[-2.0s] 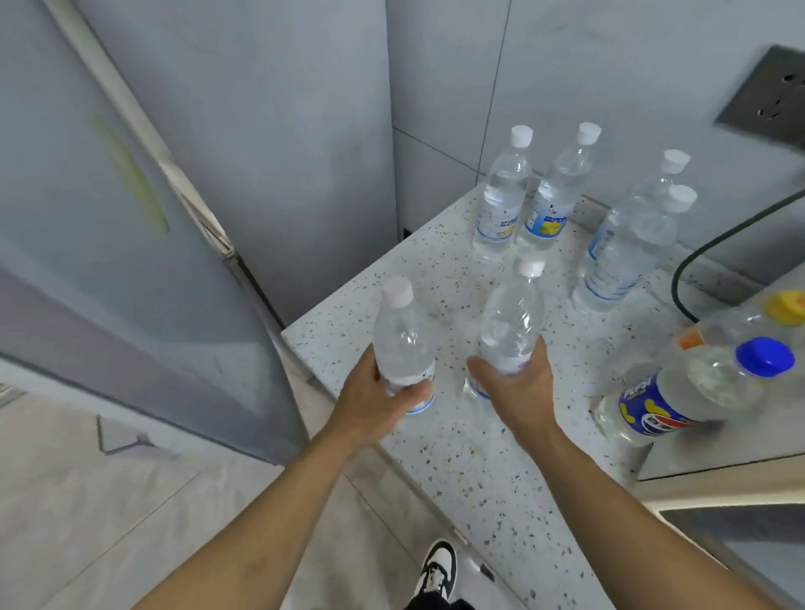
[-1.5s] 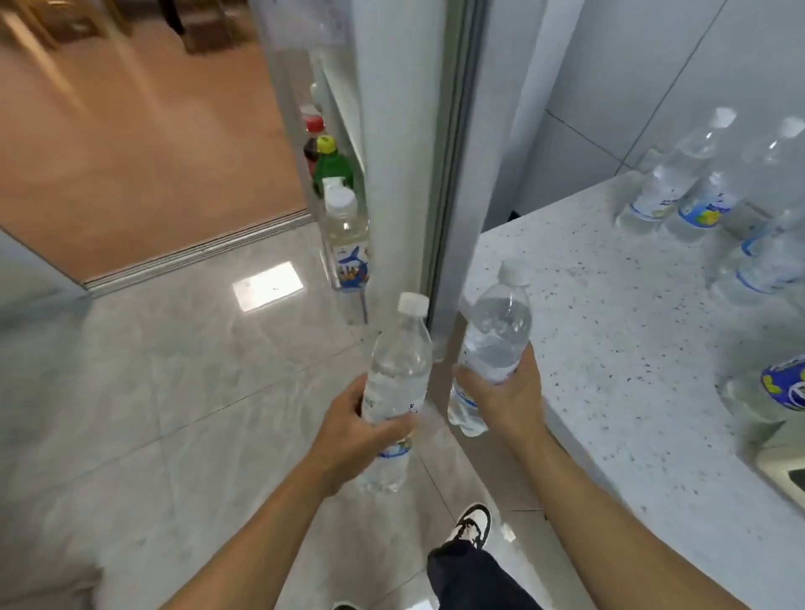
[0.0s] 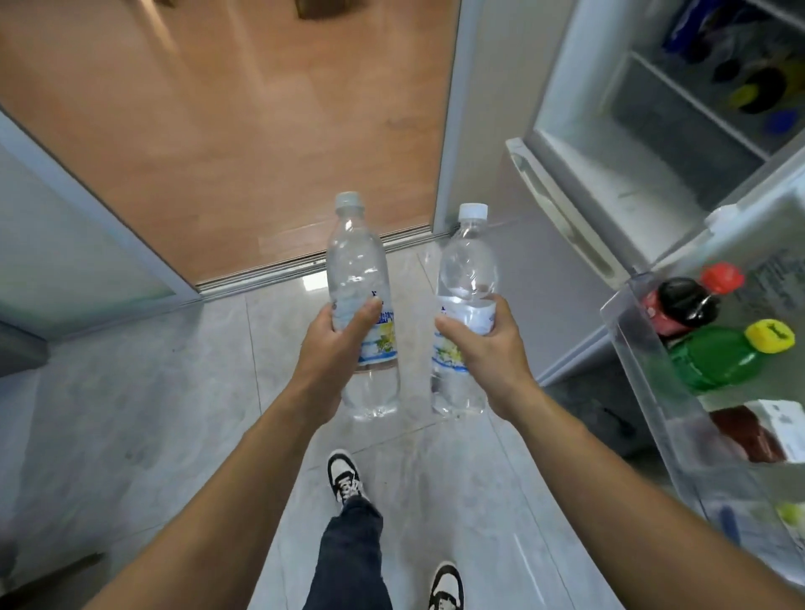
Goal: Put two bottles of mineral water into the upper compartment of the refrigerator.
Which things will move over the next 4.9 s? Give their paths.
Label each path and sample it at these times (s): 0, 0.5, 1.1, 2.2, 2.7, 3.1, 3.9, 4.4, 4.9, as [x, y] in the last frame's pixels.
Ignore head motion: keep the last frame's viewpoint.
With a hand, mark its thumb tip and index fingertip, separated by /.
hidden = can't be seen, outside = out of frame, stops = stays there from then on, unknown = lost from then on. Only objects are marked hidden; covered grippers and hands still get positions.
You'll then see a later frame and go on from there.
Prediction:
clear water bottle with white cap: [362, 312] [405, 92] outside outside outside outside outside outside outside
clear water bottle with white cap: [464, 314] [473, 121] [676, 5] outside outside outside outside outside outside
left hand: [378, 302]/[375, 303] [424, 108]/[429, 111] outside outside outside outside outside outside outside
right hand: [440, 318]/[462, 294] [449, 137]/[479, 133] [643, 22]/[684, 26] outside outside outside outside outside outside

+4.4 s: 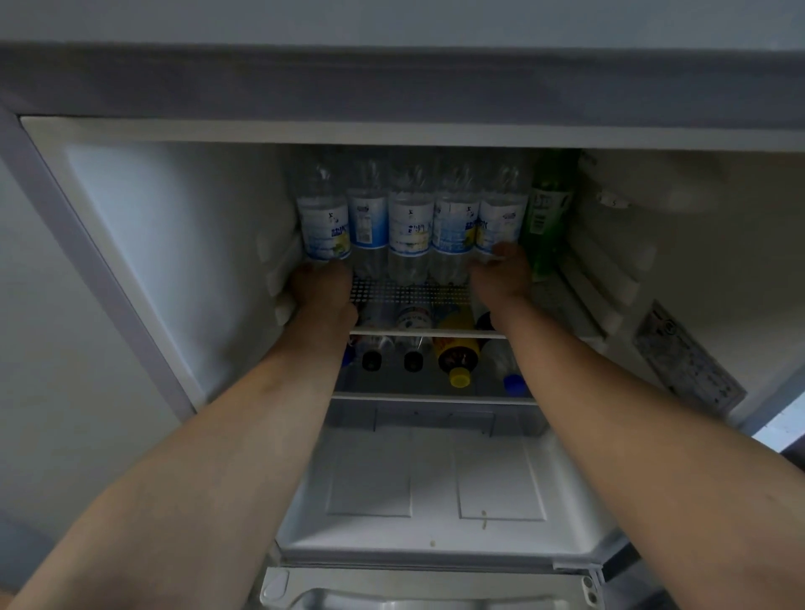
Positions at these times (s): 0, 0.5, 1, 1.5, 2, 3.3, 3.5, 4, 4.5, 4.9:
left hand: [336, 268]/[338, 269] [336, 280]/[328, 286] [404, 317]/[411, 317] outside outside outside outside outside outside outside
right hand: [470, 258]/[489, 245] [470, 262]/[476, 255] [519, 311]/[522, 356] outside unknown

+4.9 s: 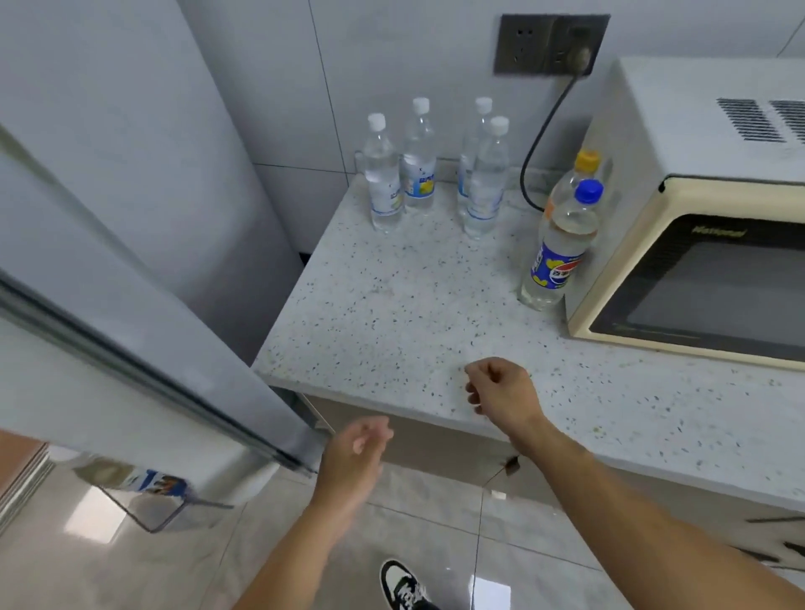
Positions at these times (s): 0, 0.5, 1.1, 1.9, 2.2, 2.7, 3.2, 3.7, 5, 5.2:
clear water bottle with white cap: [382, 176] [382, 176] [382, 176] [374, 194] [368, 232] [383, 284] [371, 326] [325, 534] outside outside
clear water bottle with white cap: [487, 180] [487, 180] [487, 180] [476, 203] [455, 240] [467, 285] [461, 301] [380, 431] outside outside
left hand: [384, 426]/[389, 422] [363, 267]/[376, 267] [400, 186]/[351, 181] [395, 196]/[364, 195] [396, 234]/[367, 232] [412, 302]/[374, 276] [409, 341]/[365, 315] [368, 542]/[324, 520] outside outside
right hand: [472, 367]/[467, 382] [447, 219]/[455, 220] [459, 180]/[511, 173] [452, 208]/[481, 197] [432, 253]/[460, 224] [433, 305]/[469, 274] [433, 326]/[465, 294] [366, 486]/[376, 444] outside outside

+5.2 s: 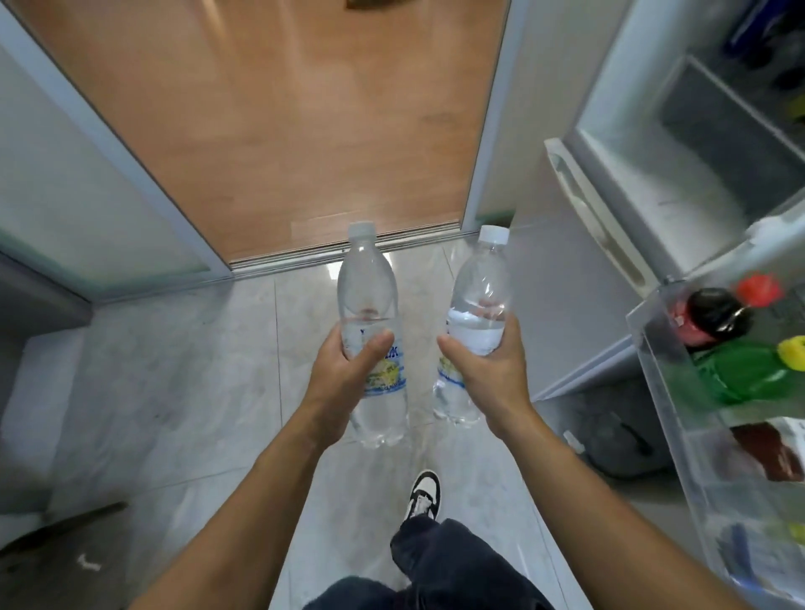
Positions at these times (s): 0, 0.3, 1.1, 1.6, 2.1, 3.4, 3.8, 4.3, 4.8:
clear water bottle with white cap: [371, 337] [415, 191] outside outside outside outside outside outside outside
clear water bottle with white cap: [473, 327] [501, 202] [636, 18] outside outside outside outside outside outside
left hand: [391, 336]/[384, 322] [432, 206]/[421, 200] [584, 10]/[588, 6] outside outside outside outside outside outside
right hand: [440, 337]/[476, 306] [468, 221]/[504, 205] [607, 61]/[653, 60] outside outside outside outside outside outside

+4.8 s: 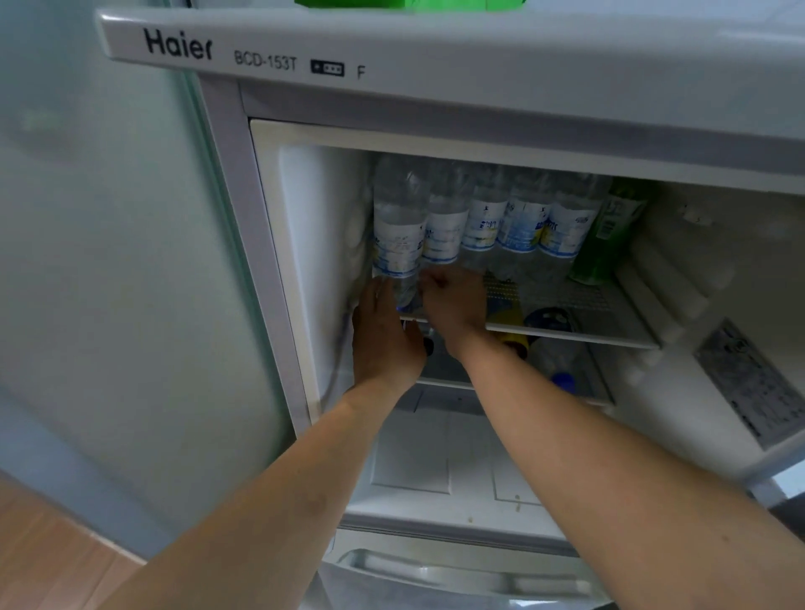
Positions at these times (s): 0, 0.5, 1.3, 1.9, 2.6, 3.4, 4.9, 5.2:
left hand: [415, 325]/[392, 277] [406, 351]/[392, 300] outside outside outside outside outside outside
right hand: [428, 279]/[414, 284] [458, 297]/[452, 294] outside unknown

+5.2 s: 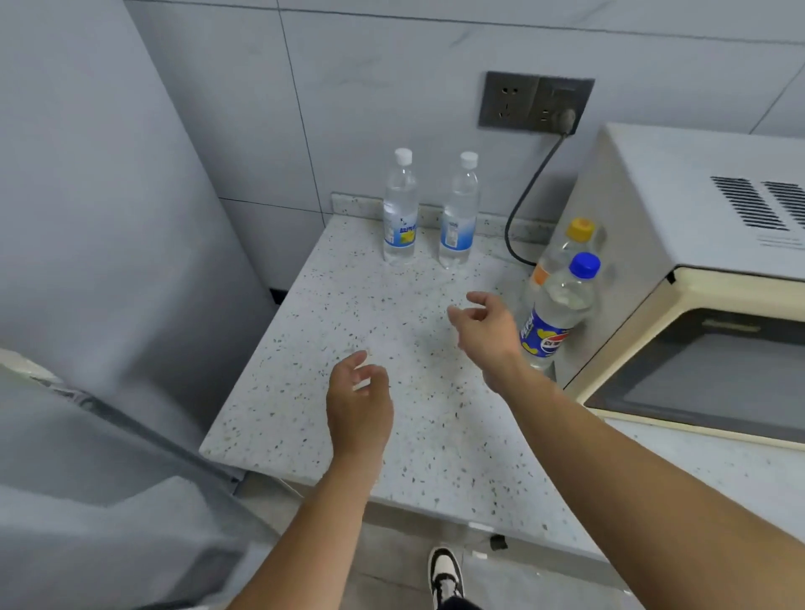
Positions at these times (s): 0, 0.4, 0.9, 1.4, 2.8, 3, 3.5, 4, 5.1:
water bottle with blue and yellow label: [400, 210] [400, 210] [401, 217] [387, 248] [357, 384] [361, 385] [341, 485] outside outside
water bottle with blue and yellow label: [459, 214] [459, 214] [447, 216] [454, 237] [452, 367] [451, 362] [451, 390] outside outside
left hand: [375, 366]/[366, 348] [392, 253]/[369, 249] [410, 164]/[408, 144] [389, 239]/[388, 231] [398, 416]/[355, 394] [405, 424]/[352, 397] [393, 503]/[343, 479] outside outside
right hand: [452, 302]/[469, 293] [454, 194]/[489, 190] [445, 163]/[455, 159] [443, 210]/[448, 202] [448, 403]/[471, 345] [440, 412]/[465, 358] [429, 457]/[442, 412] outside outside

